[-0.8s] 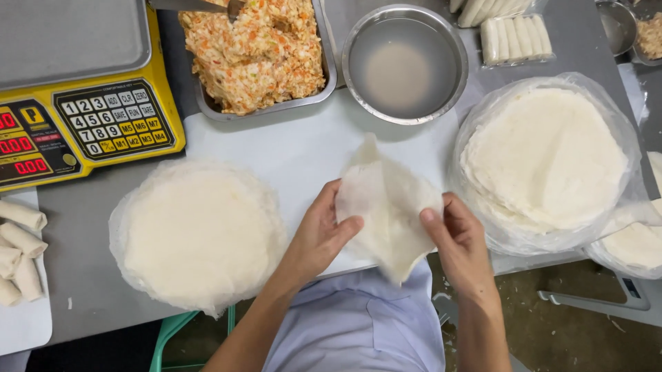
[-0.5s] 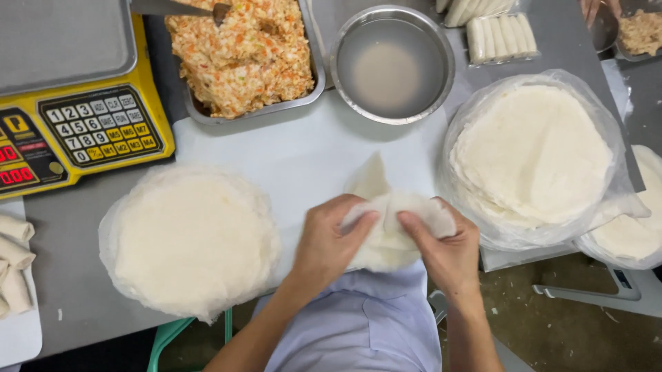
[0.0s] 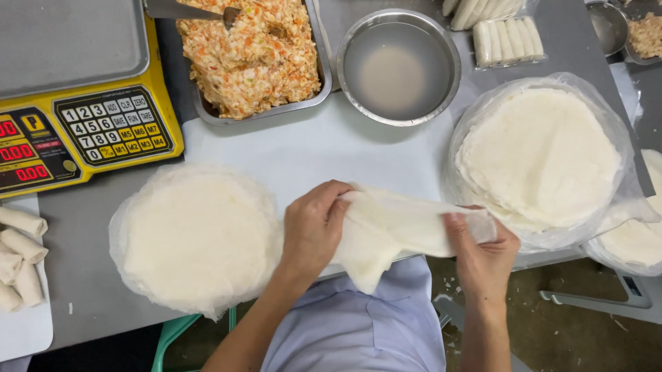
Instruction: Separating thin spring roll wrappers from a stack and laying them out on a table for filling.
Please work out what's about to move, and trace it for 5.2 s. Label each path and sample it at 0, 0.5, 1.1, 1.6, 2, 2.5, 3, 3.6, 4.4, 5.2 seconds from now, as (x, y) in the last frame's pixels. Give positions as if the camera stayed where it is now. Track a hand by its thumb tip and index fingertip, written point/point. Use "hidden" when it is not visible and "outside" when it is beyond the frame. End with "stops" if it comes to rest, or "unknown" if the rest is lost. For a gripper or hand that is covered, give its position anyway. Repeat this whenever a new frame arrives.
thin round spring roll wrapper: (419, 225) (466, 222) (452, 222) (355, 273) (383, 178) (356, 211) (351, 202) (360, 219) (354, 200) (404, 217)
thin round spring roll wrapper: (364, 240) (354, 214) (108, 231) (200, 236) stops
left hand: (356, 194)/(358, 194) (317, 184)/(320, 203) (158, 226)/(150, 199) (339, 260)/(342, 227) (355, 238)/(367, 245) (344, 268)/(369, 260) (382, 246)/(387, 239) (377, 232)/(384, 222) (369, 222)/(372, 216) (327, 184)/(332, 198)
right hand: (439, 214)/(441, 226) (511, 208)/(513, 241) (474, 203)/(483, 183) (376, 270)/(368, 267) (457, 217)/(461, 188) (404, 247)/(400, 237) (399, 243)/(397, 235) (402, 238)/(410, 226) (387, 220)/(386, 221) (455, 208)/(439, 214)

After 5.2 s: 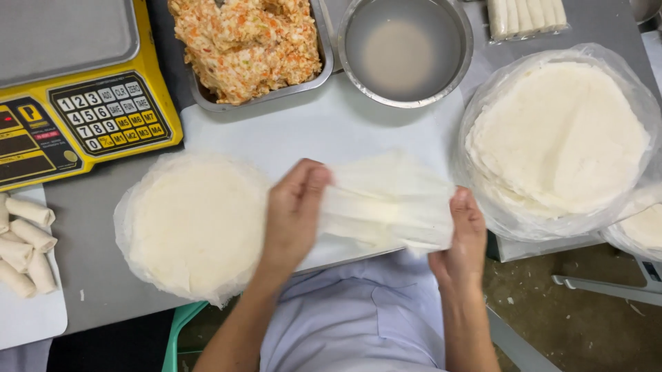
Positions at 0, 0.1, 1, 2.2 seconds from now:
thin round spring roll wrapper: (409, 205) (417, 209) (428, 234) (240, 294)
thin round spring roll wrapper: (357, 205) (334, 204) (145, 219) (137, 234)
left hand: (326, 171)/(333, 185) (285, 163)/(300, 180) (24, 234)/(40, 212) (215, 301)/(212, 260)
right hand: (463, 194)/(446, 200) (481, 195)/(462, 197) (487, 199)/(473, 214) (237, 260)/(239, 266)

